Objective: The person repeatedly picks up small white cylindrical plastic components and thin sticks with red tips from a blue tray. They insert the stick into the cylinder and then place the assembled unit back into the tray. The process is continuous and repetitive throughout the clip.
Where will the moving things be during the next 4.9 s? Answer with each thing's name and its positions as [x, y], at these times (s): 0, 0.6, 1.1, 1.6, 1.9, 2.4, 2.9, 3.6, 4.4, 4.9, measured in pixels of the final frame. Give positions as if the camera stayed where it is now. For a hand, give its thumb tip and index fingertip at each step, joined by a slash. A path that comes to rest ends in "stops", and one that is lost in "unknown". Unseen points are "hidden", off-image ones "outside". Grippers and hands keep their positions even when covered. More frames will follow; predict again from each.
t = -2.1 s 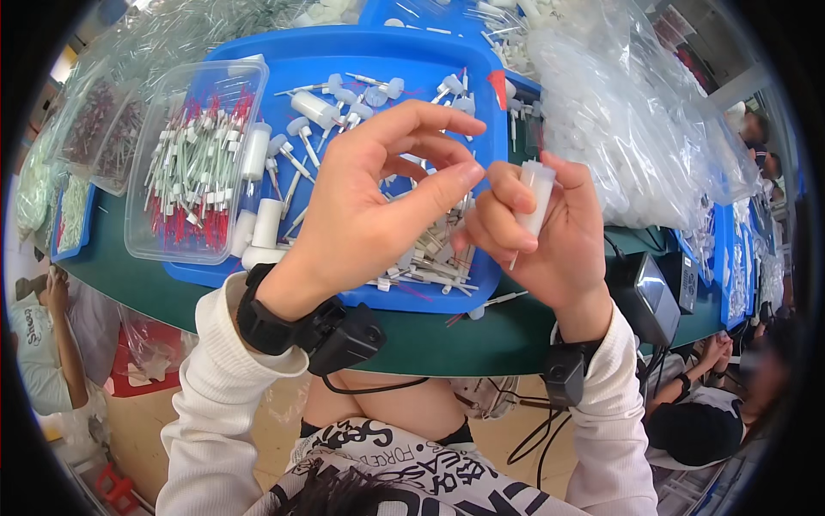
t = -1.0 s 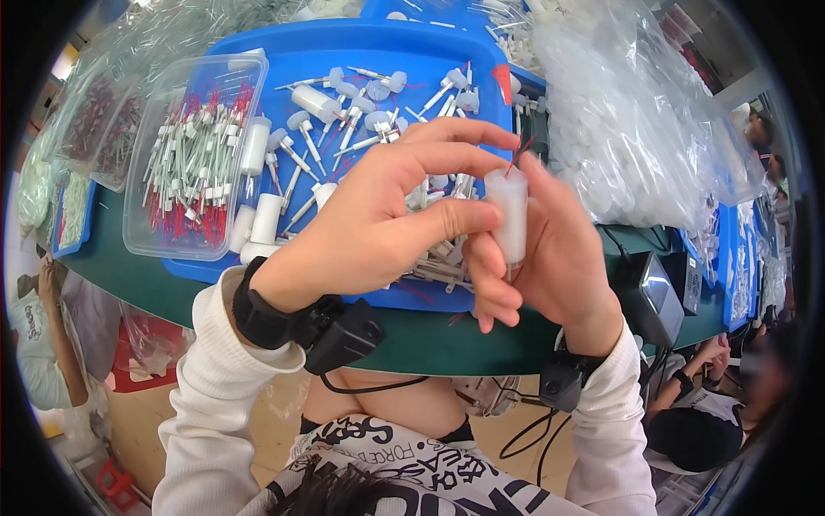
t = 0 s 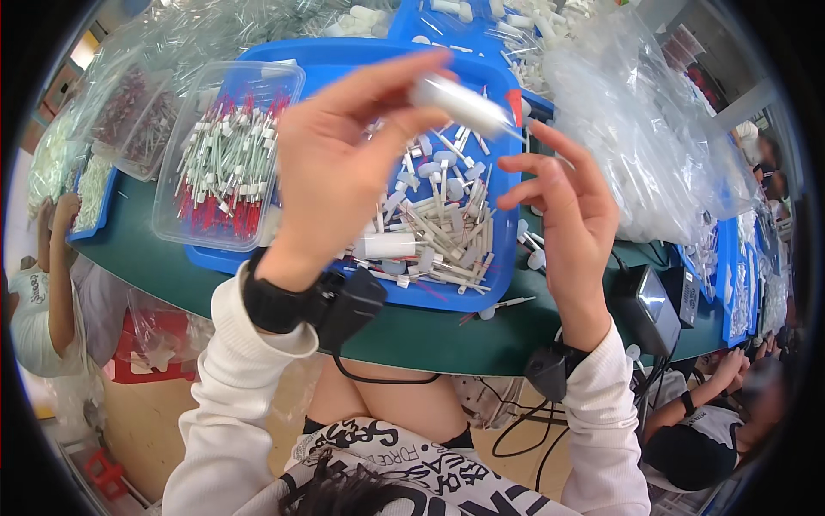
thin stick with cap and red wire: hidden [400, 159] [467, 115] [454, 105] [448, 100] hidden hidden [381, 56] hidden hidden
white plastic cylinder: hidden hidden hidden [508, 20] [485, 33] hidden hidden [501, 89] [421, 92] [421, 92]
left hand: [434, 120]/[439, 64] [350, 130]/[362, 45] [418, 133]/[434, 95] [441, 136]/[420, 106] [440, 129]/[421, 99] [455, 105]/[432, 88] [442, 105]/[436, 94] [374, 87]/[369, 68] unknown
right hand: [546, 162]/[530, 149] [420, 159]/[438, 150] [468, 87]/[465, 105] [508, 40]/[508, 11] [491, 48]/[492, 40] [551, 39]/[554, 47] [525, 135]/[538, 124] [490, 125]/[493, 107] unknown

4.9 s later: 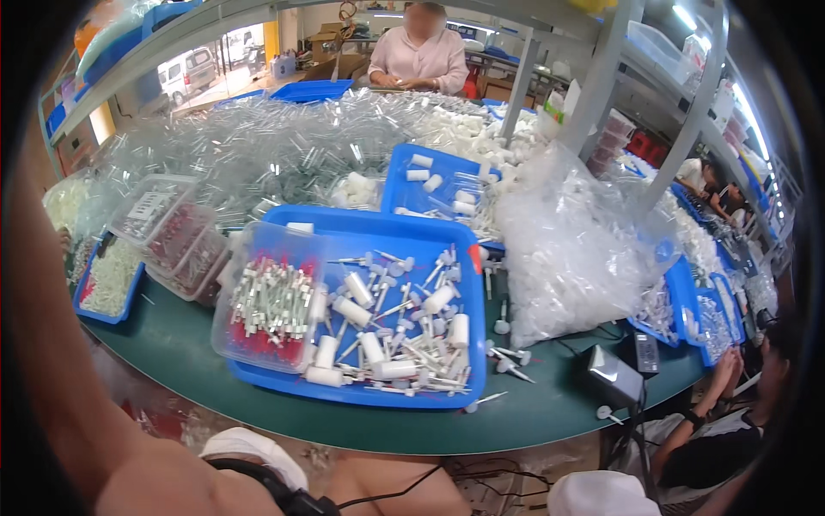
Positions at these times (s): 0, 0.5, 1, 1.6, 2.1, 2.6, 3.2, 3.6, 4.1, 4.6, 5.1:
thin stick with cap and red wire: hidden hidden [366, 223] [430, 282] [429, 300] [428, 290] [417, 273] [417, 271] [425, 279] [422, 281] [426, 293]
white plastic cylinder: [438, 299] [438, 299] [438, 299] [459, 285] [469, 296] [462, 294] [444, 291] [446, 290] [453, 293] [454, 296] [462, 297]
left hand: [170, 258]/[195, 216] [179, 419]/[208, 385] [334, 244]/[358, 216] [421, 301]/[417, 276] [418, 311]/[420, 289] [421, 307]/[416, 273] [412, 288]/[401, 260] [410, 287]/[404, 264] [417, 297]/[416, 275] [417, 299]/[413, 280] [432, 311]/[419, 297]

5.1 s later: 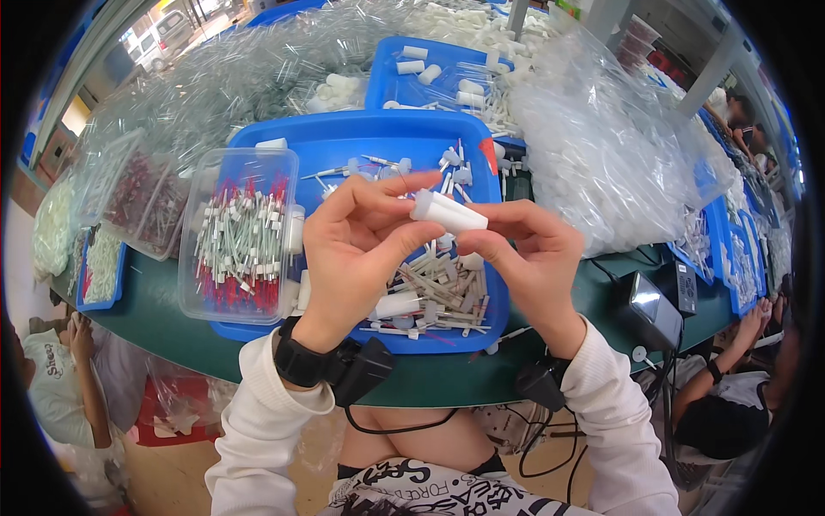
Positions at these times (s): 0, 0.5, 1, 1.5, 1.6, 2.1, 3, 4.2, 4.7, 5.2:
thin stick with cap and red wire: [421, 205] hidden hidden hidden hidden hidden [426, 212] [432, 217] [441, 234] [442, 233]
white plastic cylinder: [455, 215] [413, 186] [417, 189] [431, 203] [430, 202] [431, 206] [459, 216] [467, 220] [477, 236] [480, 241]
clear plastic tube: hidden hidden hidden [527, 201] [517, 199] [491, 202] [478, 218] [472, 220] [480, 237] [484, 242]
left hand: [432, 229]/[411, 211] [380, 186]/[378, 159] [404, 208]/[402, 177] [424, 215]/[411, 199] [428, 218]/[417, 195] [429, 220]/[428, 193] [423, 230]/[424, 198] [426, 242]/[428, 201] [430, 254]/[436, 222] [428, 259]/[434, 222]
right hand: [468, 235]/[469, 209] [541, 188]/[531, 168] [535, 196]/[522, 184] [522, 199]/[502, 179] [527, 201]/[505, 176] [491, 220]/[491, 185] [470, 234]/[466, 200] [463, 246]/[468, 224] [464, 252]/[467, 214] [465, 260]/[473, 217]

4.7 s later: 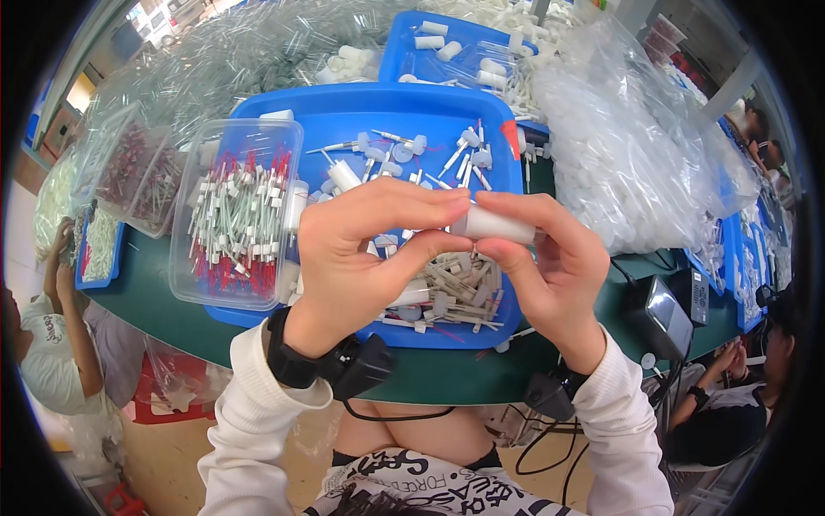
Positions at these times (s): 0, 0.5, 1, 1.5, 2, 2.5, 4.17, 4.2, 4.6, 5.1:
thin stick with cap and red wire: [459, 221] [461, 220] [464, 216] [466, 211] [469, 207] hidden hidden hidden hidden hidden
white plastic cylinder: [499, 226] [503, 232] [509, 242] [500, 242] [481, 215] [517, 245] [514, 254] [511, 253] [529, 248] [513, 243]
clear plastic tube: [503, 227] [507, 233] [509, 242] [500, 242] [481, 215] [517, 245] [514, 254] [511, 253] [529, 248] [513, 243]
left hand: [445, 242]/[455, 207] [443, 248]/[453, 207] [451, 261]/[466, 235] [449, 245]/[465, 226] [451, 233]/[444, 160] [448, 200]/[451, 158] [447, 202]/[458, 179] [446, 201]/[458, 178] [444, 200]/[456, 179] [446, 202]/[449, 180]
right hand: [483, 242]/[490, 200] [484, 252]/[497, 205] [490, 258]/[500, 217] [488, 245]/[488, 215] [484, 238]/[473, 207] [530, 188]/[526, 274] [525, 186]/[505, 258] [527, 179]/[498, 254] [531, 206]/[539, 259] [538, 179]/[511, 231]

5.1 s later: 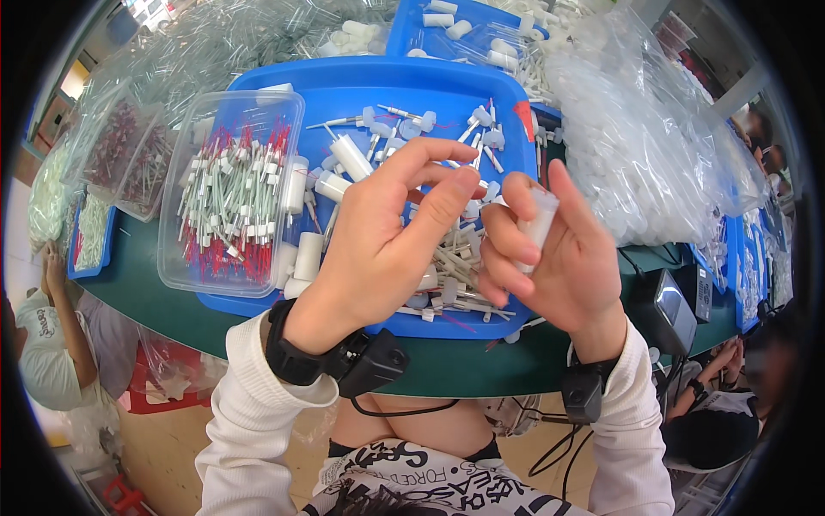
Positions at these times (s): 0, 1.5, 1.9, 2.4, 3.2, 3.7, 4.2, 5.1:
thin stick with cap and red wire: hidden [446, 173] [442, 179] [476, 185] hidden hidden hidden hidden
white plastic cylinder: [534, 228] [491, 181] [486, 186] [502, 201] [506, 242] [366, 128] hidden hidden
clear plastic tube: [534, 228] [496, 182] [489, 186] [502, 201] [506, 242] [366, 128] hidden hidden
white plastic cylinder: [503, 226] [503, 226] [503, 226] [503, 226] [503, 226] [503, 226] [503, 226] [541, 144]
left hand: [465, 182]/[465, 159] [473, 208]/[458, 146] [454, 209]/[452, 146] [475, 222]/[450, 109] [483, 243]/[491, 195] [385, 138]/[367, 116] [487, 203]/[492, 168] [449, 167]/[464, 143]
right hand: [561, 162]/[534, 215] [540, 212]/[549, 147] [529, 201]/[525, 185] [508, 234]/[498, 203] [536, 205]/[467, 267] [258, 463]/[249, 446] [273, 481]/[265, 465] [547, 141]/[534, 136]

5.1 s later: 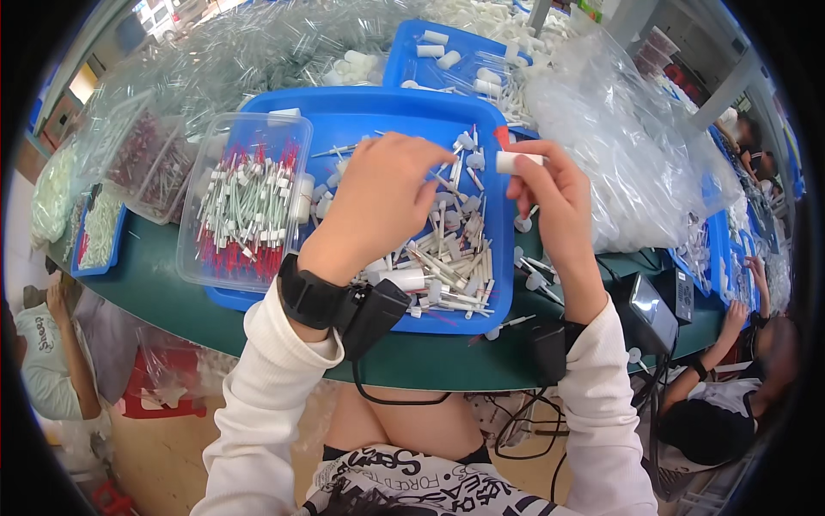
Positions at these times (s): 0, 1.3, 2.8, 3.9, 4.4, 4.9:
white plastic cylinder: [518, 163] [501, 179] [495, 185] [429, 141] [434, 146] [451, 166]
thin stick with cap and red wire: hidden [429, 139] [467, 169] [396, 145] [404, 151] [421, 166]
clear plastic tube: hidden hidden hidden [470, 84] [479, 54] [505, 177]
left hand: [435, 185]/[449, 163] [456, 158]/[459, 146] [456, 183]/[458, 156] [435, 151]/[420, 128] [446, 157]/[436, 131] [462, 173]/[457, 153]
right hand: [519, 160]/[509, 156] [507, 188]/[488, 159] [497, 208]/[504, 171] [468, 95]/[478, 82] [474, 72]/[478, 54] [497, 194]/[494, 155]

